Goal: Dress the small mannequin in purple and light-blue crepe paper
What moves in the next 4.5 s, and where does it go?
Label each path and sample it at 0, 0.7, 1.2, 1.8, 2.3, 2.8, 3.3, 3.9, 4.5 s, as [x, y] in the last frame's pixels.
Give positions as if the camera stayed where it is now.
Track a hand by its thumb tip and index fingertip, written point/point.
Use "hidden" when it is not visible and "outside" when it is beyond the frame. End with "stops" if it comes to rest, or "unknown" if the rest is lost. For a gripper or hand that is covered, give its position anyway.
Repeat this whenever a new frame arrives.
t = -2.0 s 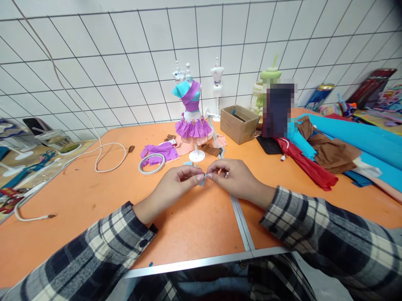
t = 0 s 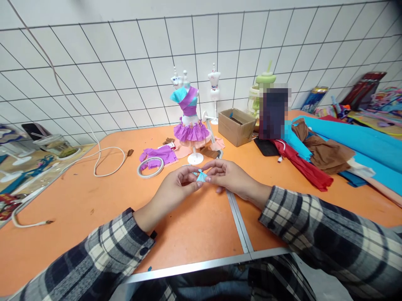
small light-blue crepe paper bow: [202, 176] [199, 178] [201, 183] [202, 182] [201, 180] [201, 150] [186, 131] [188, 133] [190, 134]
left hand: [205, 184]/[203, 172] [205, 182]/[202, 175] [209, 187]/[206, 178] [208, 186]/[200, 166] [206, 185]/[197, 163] [176, 152]/[173, 143] unknown
right hand: [203, 180]/[202, 172] [205, 176]/[205, 170] [203, 180]/[200, 177] [203, 176]/[201, 174] [202, 178]/[202, 178] [202, 144]/[202, 147] [188, 125]/[187, 126] [189, 128]/[188, 129] [189, 128]/[190, 128]

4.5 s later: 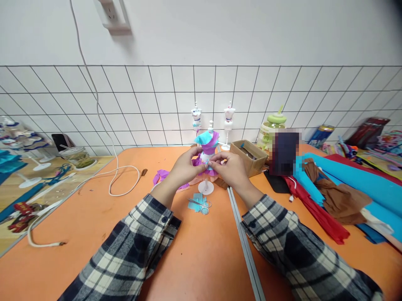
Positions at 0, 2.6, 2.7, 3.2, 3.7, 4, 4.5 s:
white tape roll: hidden [166, 198] [167, 198] [143, 175] [213, 201] [212, 201] [207, 200]
left hand: [209, 165]/[209, 150] [160, 213]/[159, 204] [164, 211]/[162, 208] [145, 177]/[144, 176] [217, 210]/[216, 200] [214, 215]/[216, 208] [212, 218]/[214, 212]
right hand: [210, 162]/[210, 163] [219, 213]/[211, 213] [219, 212]/[212, 212] [219, 207]/[213, 208] [223, 197]/[215, 187] [220, 199]/[217, 191] [220, 199]/[218, 193]

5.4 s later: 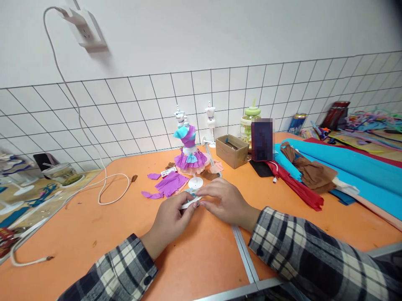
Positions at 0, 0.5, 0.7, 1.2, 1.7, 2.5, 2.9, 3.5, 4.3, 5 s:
white tape roll: [190, 200] [190, 197] [190, 198] [189, 202] [176, 195] [160, 188] stops
short strip of white tape: hidden [202, 201] [201, 203] [204, 205] [196, 215] [193, 200] [190, 194] [188, 196] [188, 199] [186, 194]
left hand: [196, 203]/[194, 207] [192, 205]/[193, 207] [193, 207]/[192, 209] [196, 210]/[194, 214] [198, 215]/[197, 221] [166, 195]/[167, 195] [183, 193]/[185, 209] [189, 196]/[193, 205] [189, 201]/[193, 209] [185, 195]/[191, 201]
right hand: [202, 202]/[196, 195] [201, 194]/[201, 202] [200, 199]/[201, 207] [203, 208]/[200, 208] [206, 216]/[199, 219] [202, 206]/[191, 201] [207, 204]/[190, 195] [208, 206]/[190, 196] [206, 211]/[188, 199] [205, 217]/[188, 193]

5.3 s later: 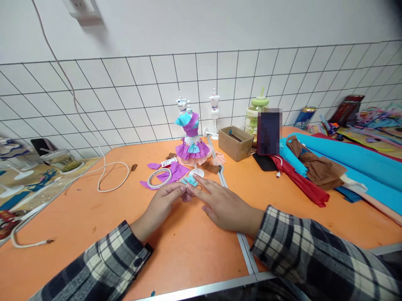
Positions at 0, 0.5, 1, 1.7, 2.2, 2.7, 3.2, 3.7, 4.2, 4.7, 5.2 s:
short strip of white tape: [187, 186] [187, 185] [185, 184] [187, 186] [186, 186] [190, 190] stops
left hand: [187, 187]/[192, 196] [188, 186]/[194, 193] [185, 186]/[191, 196] [191, 188]/[194, 196] [184, 185]/[189, 193] [190, 192]/[195, 201] [194, 191]/[200, 189] [191, 188]/[192, 184] [198, 196]/[197, 205] [194, 190]/[198, 195] [194, 192]/[195, 198]
right hand: [206, 207]/[187, 186] [206, 204]/[188, 185] [202, 209]/[187, 183] [207, 200]/[188, 185] [211, 195]/[187, 186] [207, 200]/[188, 192] [205, 199]/[190, 182] [203, 196]/[195, 190] [202, 190]/[198, 189] [204, 195]/[192, 189] [200, 196]/[192, 189]

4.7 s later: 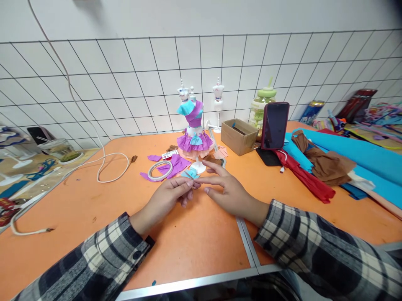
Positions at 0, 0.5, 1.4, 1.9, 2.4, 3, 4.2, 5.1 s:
short strip of white tape: [195, 181] [195, 183] [187, 188] [193, 191] [197, 198] [195, 191] [203, 188] [202, 195]
left hand: [196, 183]/[200, 188] [195, 185]/[197, 190] [186, 179]/[187, 186] [193, 189]/[193, 198] [197, 196]/[195, 204] [208, 199]/[207, 190] [202, 193]/[200, 200] [197, 195]/[200, 191]
right hand: [206, 188]/[193, 181] [202, 189]/[194, 181] [201, 192]/[191, 178] [202, 193]/[196, 185] [204, 197]/[202, 200] [205, 190]/[204, 191] stops

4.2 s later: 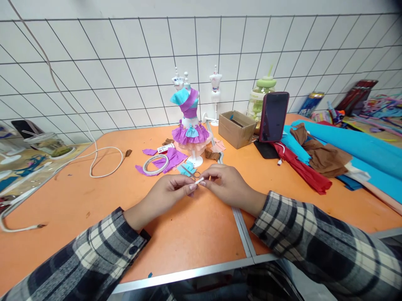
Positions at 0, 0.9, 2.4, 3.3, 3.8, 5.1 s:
left hand: [198, 187]/[196, 194] [192, 189]/[196, 185] [196, 184]/[197, 187] stops
right hand: [202, 182]/[199, 184] [201, 185]/[199, 186] [204, 180]/[203, 183] [196, 186]/[195, 182] [200, 181]/[203, 183] [214, 161]/[214, 164]

